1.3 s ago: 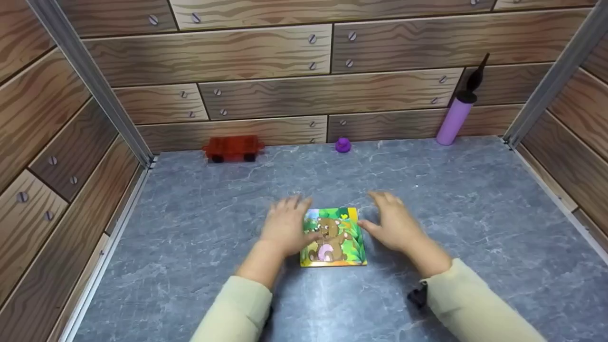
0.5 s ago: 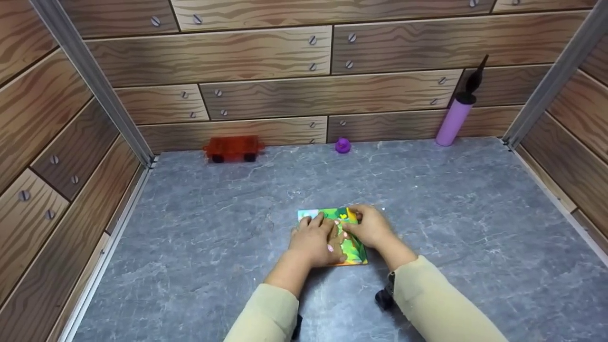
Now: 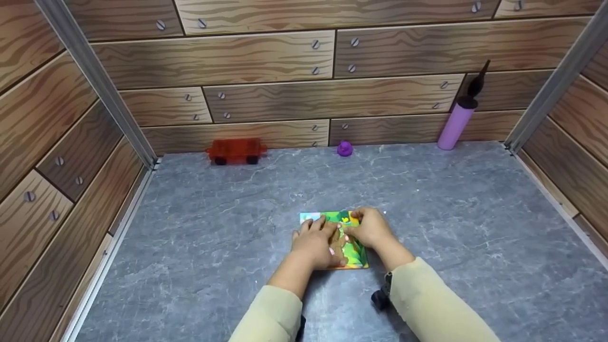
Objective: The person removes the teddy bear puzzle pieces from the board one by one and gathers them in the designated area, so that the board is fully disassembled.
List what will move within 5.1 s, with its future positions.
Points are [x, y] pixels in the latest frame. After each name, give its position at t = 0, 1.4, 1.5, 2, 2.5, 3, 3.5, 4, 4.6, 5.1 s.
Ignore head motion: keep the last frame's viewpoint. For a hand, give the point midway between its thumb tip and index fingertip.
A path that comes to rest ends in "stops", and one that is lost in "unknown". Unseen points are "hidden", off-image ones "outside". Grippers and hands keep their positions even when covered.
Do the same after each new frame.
green and yellow corner puzzle piece: [348, 221] [350, 218] [356, 214] [374, 204] stops
right hand: [356, 225] [364, 220] [370, 216] [387, 207] [389, 208] [389, 210] [392, 208] [358, 218] [347, 230] [346, 230]

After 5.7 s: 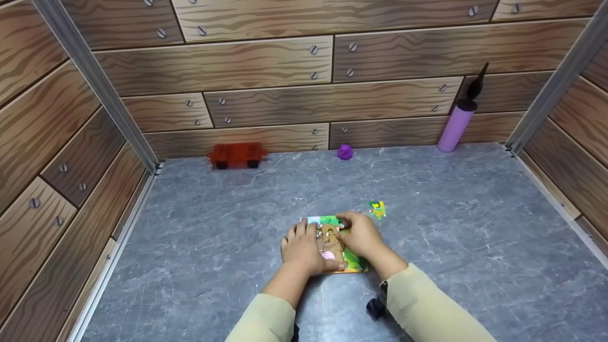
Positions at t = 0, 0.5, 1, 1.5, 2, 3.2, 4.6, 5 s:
green and brown bear-head puzzle piece: [330, 224] [336, 222] [371, 199] [400, 198] [404, 202] stops
right hand: [345, 229] [350, 223] [384, 202] [412, 200] [417, 203] [417, 203] [329, 234] [328, 235]

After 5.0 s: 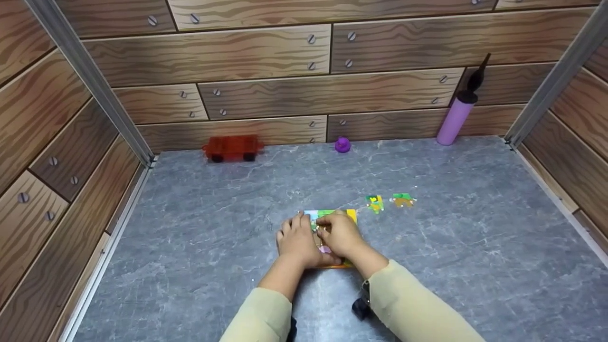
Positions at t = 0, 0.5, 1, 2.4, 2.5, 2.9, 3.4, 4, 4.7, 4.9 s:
sky blue and green corner puzzle piece: [313, 219] [311, 222] [310, 222] [367, 196] [376, 194] [409, 189] [429, 192] [431, 197] stops
right hand: [326, 229] [326, 231] [327, 232] [383, 203] [392, 201] [424, 196] [442, 198] [445, 202] stops

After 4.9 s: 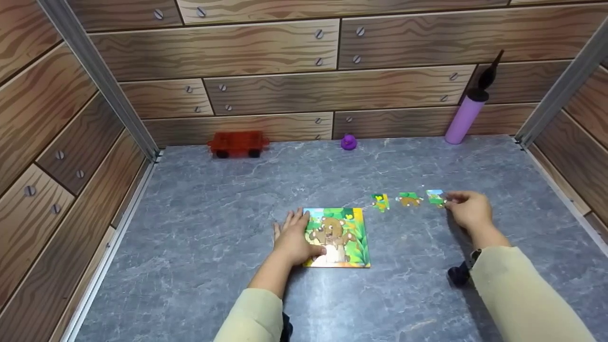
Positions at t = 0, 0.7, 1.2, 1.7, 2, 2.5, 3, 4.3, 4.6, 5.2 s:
bear paw and leaves puzzle piece: [352, 237] [352, 237] [352, 237] [353, 236] [353, 236] [353, 235] [354, 234] [391, 201] [433, 188] [463, 190]
right hand: [452, 203] [393, 212] [363, 234] [363, 239] [364, 239] [364, 239] [364, 238] [405, 206] [445, 192] [477, 192]

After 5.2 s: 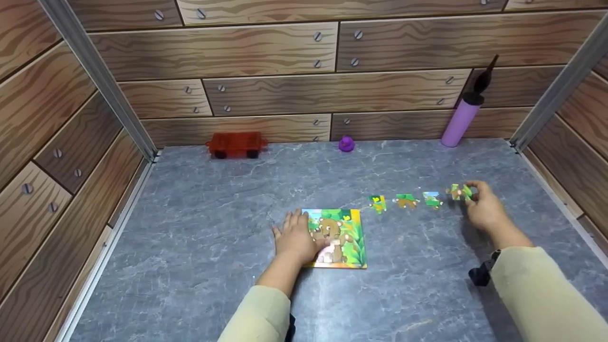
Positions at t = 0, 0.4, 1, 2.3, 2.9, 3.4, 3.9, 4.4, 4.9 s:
brown bear-body puzzle piece: [333, 237] [333, 237] [333, 237] [333, 237] [332, 237] [331, 236] [330, 235] [341, 232] [369, 228]
right hand: [473, 194] [470, 199] [473, 199] [353, 229] [344, 240] [344, 240] [345, 241] [354, 236] [380, 231]

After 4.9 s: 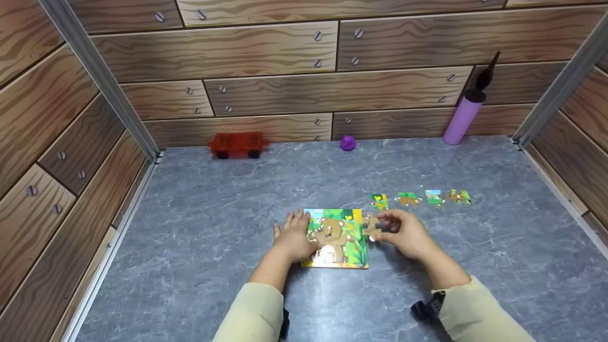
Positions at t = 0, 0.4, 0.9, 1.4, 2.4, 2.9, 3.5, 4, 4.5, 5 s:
brown bear-body puzzle piece: [371, 227] [384, 229] [385, 229] [385, 230] [385, 230] [385, 230] [385, 230] [385, 230] [385, 230] hidden
brown and green bear-arm puzzle piece: [316, 237] [316, 237] [316, 237] [316, 237] [316, 237] [317, 235] [318, 235] [320, 235] [329, 230] [370, 218]
right hand: [383, 230] [394, 233] [395, 233] [382, 230] [335, 247] [336, 248] [335, 242] [336, 238] [347, 232] [388, 221]

